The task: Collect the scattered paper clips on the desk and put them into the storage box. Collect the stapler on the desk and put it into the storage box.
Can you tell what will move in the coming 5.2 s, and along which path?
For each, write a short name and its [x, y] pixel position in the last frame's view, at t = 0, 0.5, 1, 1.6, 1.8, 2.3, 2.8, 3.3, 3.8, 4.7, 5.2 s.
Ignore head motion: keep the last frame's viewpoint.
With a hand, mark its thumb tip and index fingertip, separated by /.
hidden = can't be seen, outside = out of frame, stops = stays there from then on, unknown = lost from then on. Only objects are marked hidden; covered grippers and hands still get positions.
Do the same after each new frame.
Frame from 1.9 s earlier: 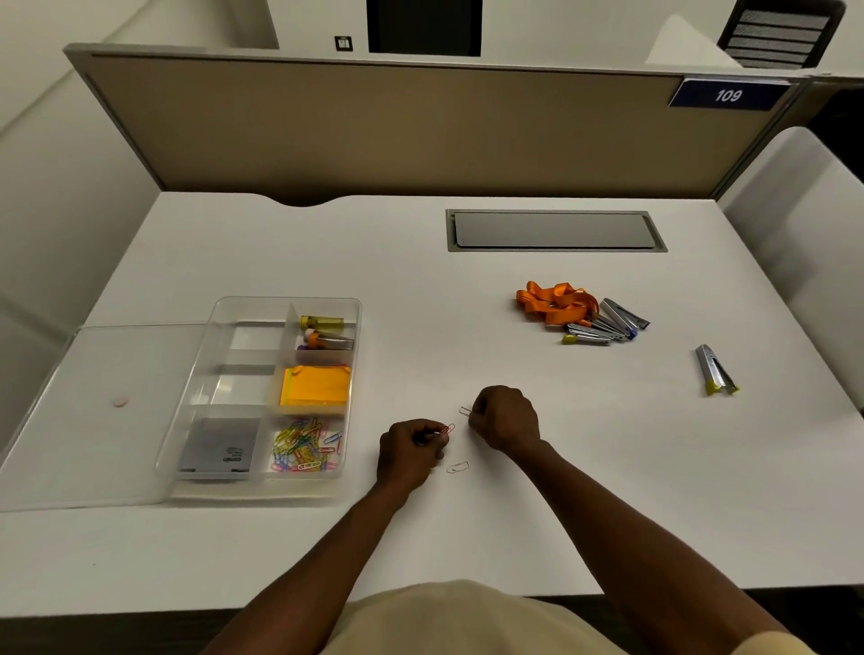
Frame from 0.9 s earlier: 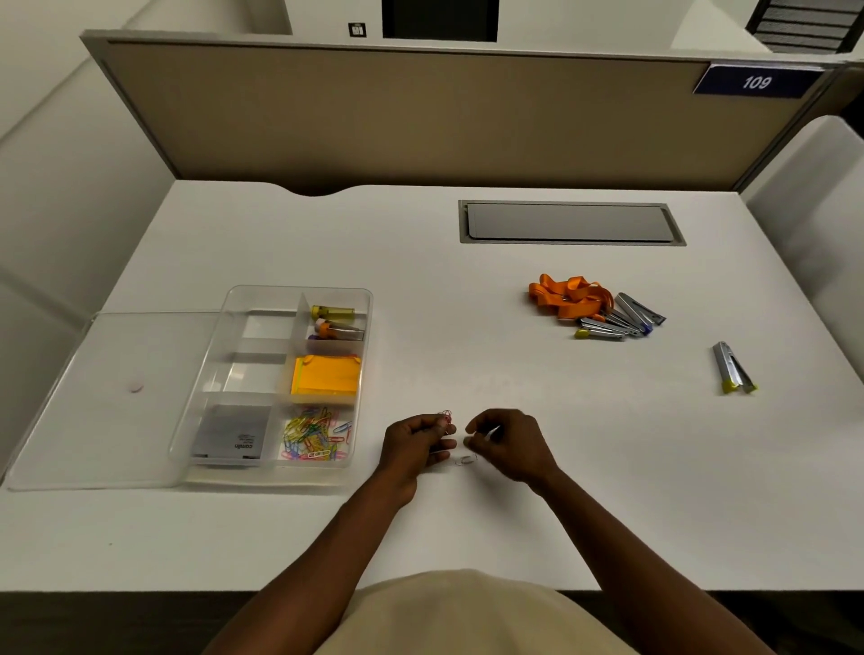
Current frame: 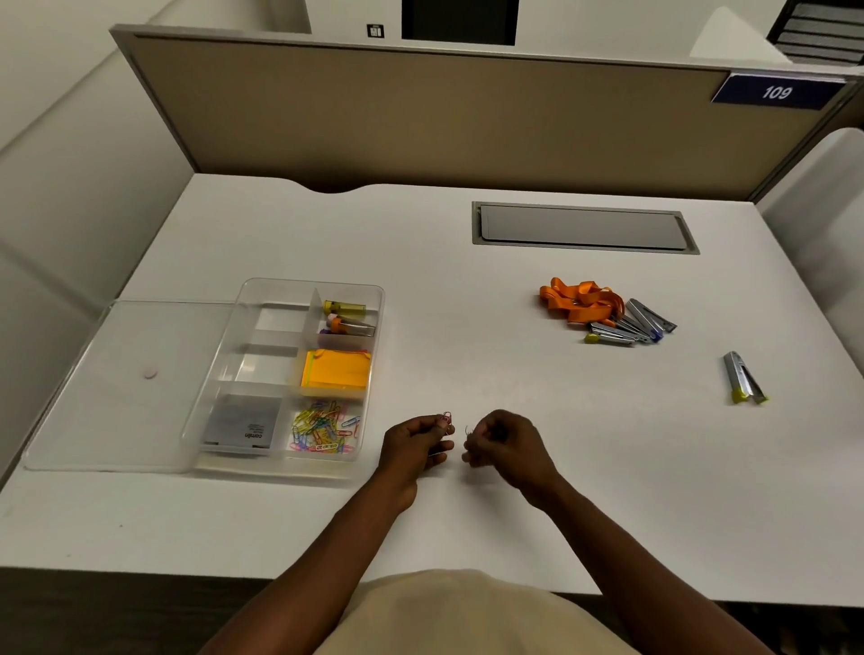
bunch of paper clips: [447, 419] [402, 407] [337, 417] hidden hidden hidden hidden hidden hidden hidden hidden
silver stapler with yellow tip: [609, 340] [609, 340] [609, 340] [609, 340] [609, 340] [609, 340] [582, 357] [566, 376] [553, 385] [432, 374] [337, 389]
silver stapler with orange tip: [614, 331] [614, 331] [614, 331] [614, 331] [614, 331] [614, 331] [586, 350] [588, 382] [570, 391] [446, 368] [352, 385]
left hand: [445, 424]/[449, 419] [396, 408]/[393, 401] [324, 408]/[327, 400] [464, 386]/[466, 389] [519, 397]/[518, 401] [535, 399]/[536, 404] [550, 398]/[551, 399] [574, 393]/[549, 367] [557, 407]/[550, 369] [434, 385]/[424, 351] [341, 393]/[322, 367]
right hand: [472, 438]/[477, 434] [411, 422]/[392, 406] [348, 413]/[333, 396] [489, 396]/[479, 390] [537, 402]/[532, 394] [601, 345]/[617, 321] [594, 373]/[591, 356] [581, 393]/[597, 376] [555, 409]/[571, 382] [448, 376]/[440, 359] [355, 392]/[342, 368]

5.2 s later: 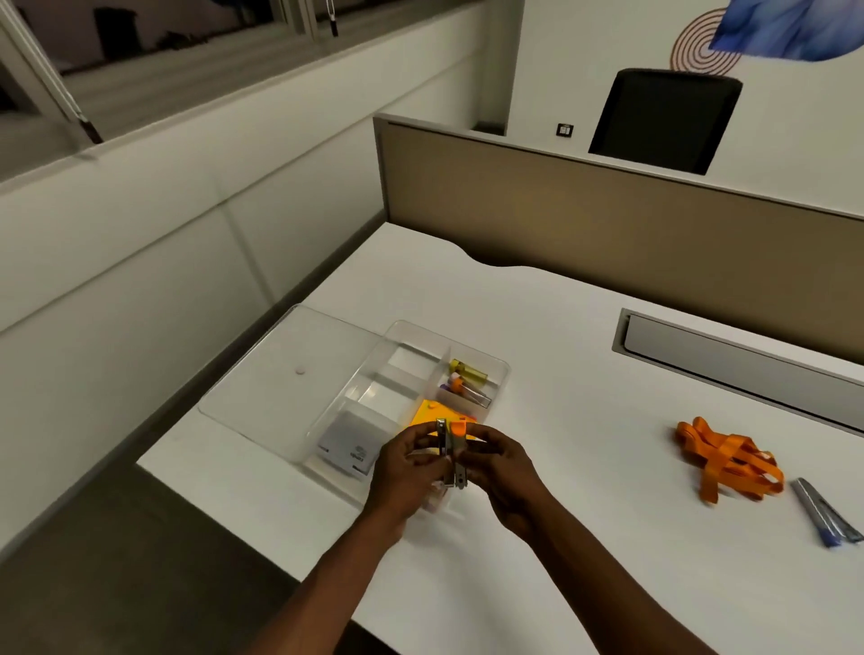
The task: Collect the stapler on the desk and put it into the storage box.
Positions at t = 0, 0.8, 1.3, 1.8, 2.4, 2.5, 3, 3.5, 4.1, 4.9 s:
silver stapler with yellow tip: [444, 450] [387, 402] [372, 377] [362, 397] [370, 405] stops
silver stapler with orange tip: [459, 451] [397, 399] [377, 368] [371, 390] [382, 400] stops
silver stapler with yellow tip: outside outside outside outside outside outside outside outside outside [778, 585]
left hand: [447, 455]/[438, 423] [376, 401]/[374, 393] [340, 394]/[345, 387] [331, 395]/[340, 386] [370, 395]/[379, 383] [392, 398]/[399, 386] [538, 462]/[536, 433] [682, 568]/[681, 520] [740, 579]/[738, 533] [770, 595]/[792, 553]
right hand: [459, 458]/[454, 431] [379, 402]/[375, 397] [372, 385]/[380, 376] [363, 395]/[378, 395] [400, 401]/[404, 383] [411, 408]/[417, 383] [535, 487]/[558, 450] [708, 584]/[755, 557] outside [790, 602]/[800, 577]

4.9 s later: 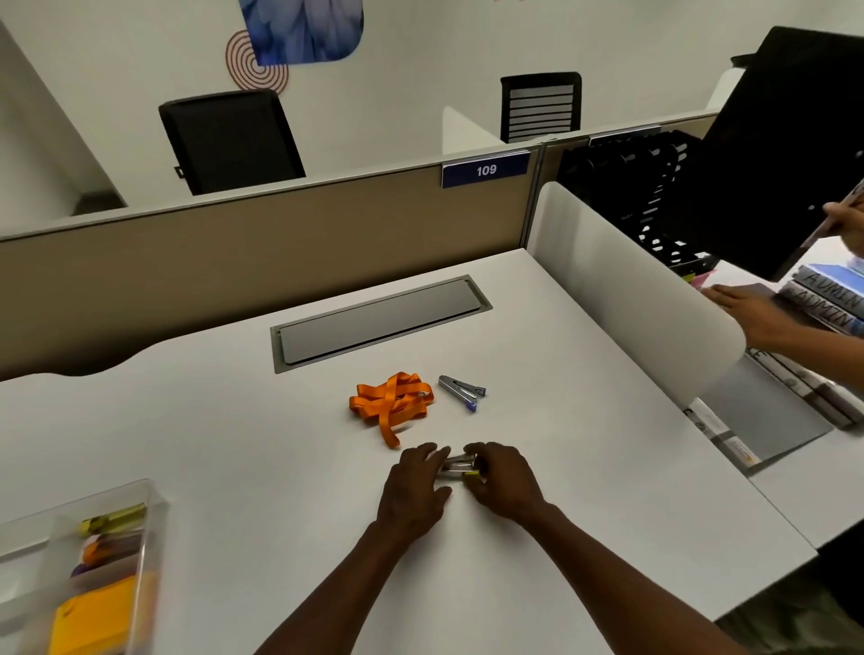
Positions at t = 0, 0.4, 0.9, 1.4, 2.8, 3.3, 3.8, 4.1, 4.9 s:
silver stapler with yellow tip: [459, 467] [430, 471] [394, 478] [397, 496] [372, 514] [321, 544] [241, 561] [162, 577] outside
silver stapler with blue tip: [462, 393] [459, 393] [450, 415] [435, 473] [389, 503] [349, 531] [274, 532] [199, 544] outside
left hand: [451, 485]/[447, 441] [432, 475]/[427, 462] [406, 482]/[393, 486] [409, 497]/[393, 485] [369, 537]/[374, 495] [327, 547]/[323, 536] [259, 562]/[245, 522] [177, 578]/[136, 545] outside
right hand: [465, 476]/[465, 450] [457, 418]/[464, 392] [449, 427]/[452, 410] [431, 486]/[434, 464] [371, 528]/[389, 511] [331, 566]/[335, 528] [250, 569]/[250, 539] [160, 591]/[160, 549] outside

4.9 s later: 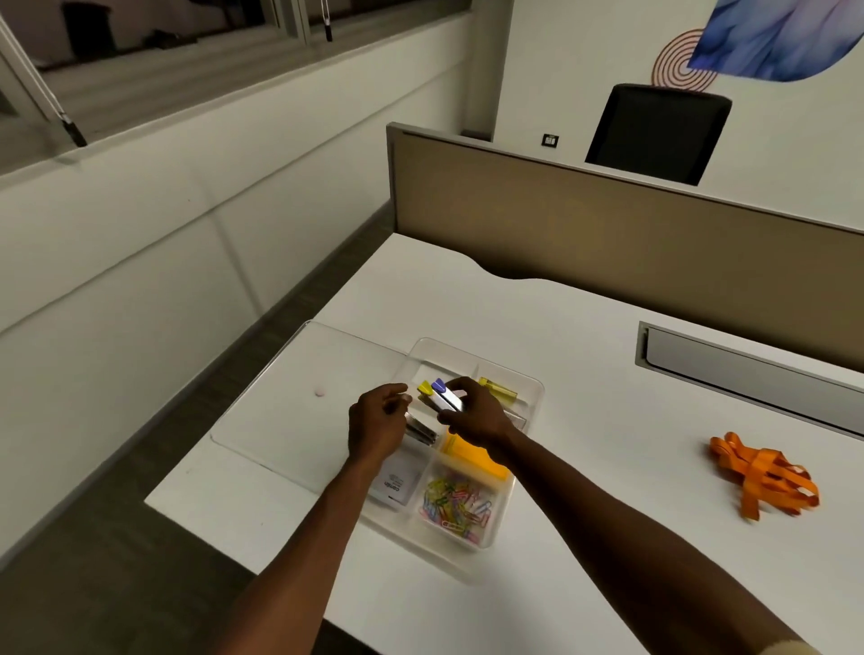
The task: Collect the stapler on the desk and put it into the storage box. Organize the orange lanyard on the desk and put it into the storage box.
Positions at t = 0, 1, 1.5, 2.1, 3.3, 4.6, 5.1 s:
silver stapler with yellow tip: [435, 398] [408, 409] [407, 411] hidden [410, 416] stops
silver stapler with blue tip: [447, 394] [410, 398] [412, 402] hidden [416, 407] stops
bunch of orange lanyards: [764, 474] [764, 474] [764, 474] [764, 474] [764, 474] [687, 481] [668, 497]
left hand: [403, 399]/[405, 389] [398, 416]/[391, 395] [397, 414]/[389, 396] [441, 418]/[435, 394] [612, 511]/[609, 462] [648, 454]/[665, 471] [698, 480]/[690, 499]
right hand: [439, 418]/[443, 390] [401, 410]/[414, 394] [414, 429]/[410, 423] [482, 430]/[491, 398] [708, 511]/[737, 504] [715, 490]/[728, 487] [675, 506]/[666, 501]

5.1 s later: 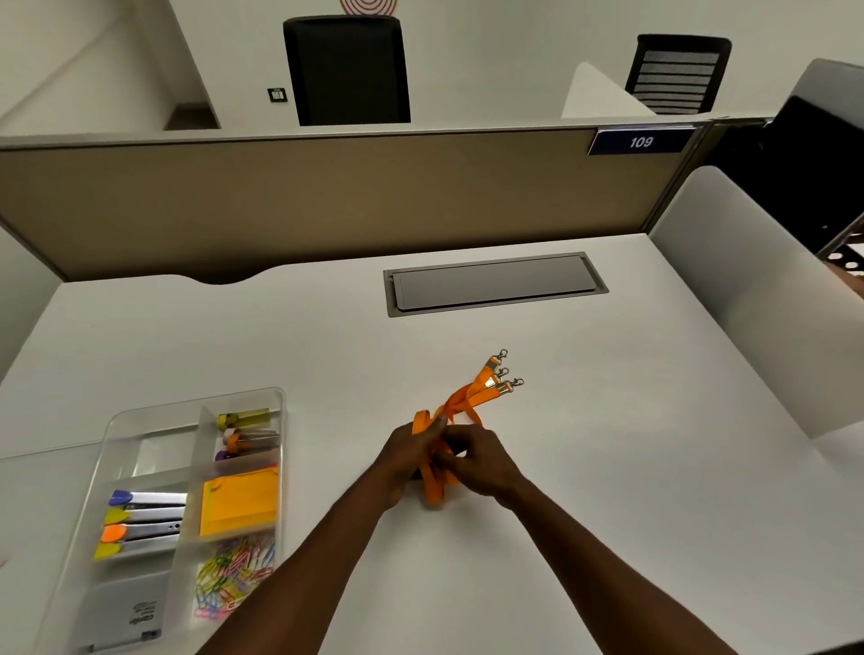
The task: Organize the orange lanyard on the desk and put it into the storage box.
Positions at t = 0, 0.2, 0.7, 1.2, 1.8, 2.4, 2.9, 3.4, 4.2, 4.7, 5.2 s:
bunch of orange lanyards: [445, 429] [449, 437] [449, 430] [448, 452] [453, 446] [442, 454] [442, 455] [439, 461] [429, 454] [422, 449] [445, 466]
left hand: [443, 415]/[449, 431] [440, 429]/[441, 441] [435, 433]/[404, 410] [489, 383]/[473, 366] [492, 381]/[491, 368] [494, 390]/[494, 378] [497, 397]/[493, 388] [492, 405]/[492, 390] [497, 414]/[488, 403] [495, 408]/[488, 407] [493, 389]/[492, 395]
right hand: [432, 450]/[427, 448] [472, 412]/[473, 413] [501, 394]/[505, 382] [498, 394]/[501, 384] [502, 397]/[505, 387] [506, 397]/[504, 391] [507, 393]/[501, 376] [506, 397]/[502, 390] [505, 409]/[504, 399] [502, 410]/[489, 410] [512, 362]/[508, 359]

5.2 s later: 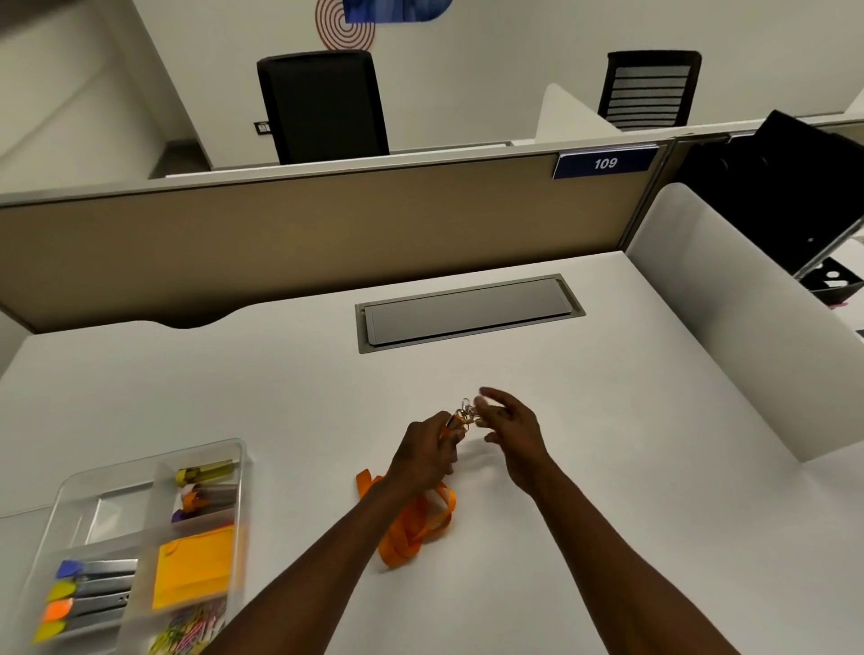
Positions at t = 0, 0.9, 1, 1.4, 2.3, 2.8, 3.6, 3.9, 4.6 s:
bunch of orange lanyards: [416, 513] [384, 492] [380, 487] [410, 443] [389, 509] [356, 532] [375, 556] [362, 568] [381, 504]
left hand: [459, 430]/[458, 436] [418, 448]/[397, 428] [412, 461]/[404, 448] [354, 522]/[363, 531] [331, 469]/[339, 460] [347, 456]/[362, 450] [357, 473]/[350, 445] [386, 535]/[399, 518] [335, 529]/[352, 519]
right hand: [477, 401]/[475, 397] [430, 362]/[420, 369] [438, 351]/[428, 354] [552, 244]/[538, 246] [418, 387]/[402, 389] [356, 434]/[333, 440] [378, 417]/[369, 455] [379, 392]/[373, 432] [463, 384]/[444, 408]

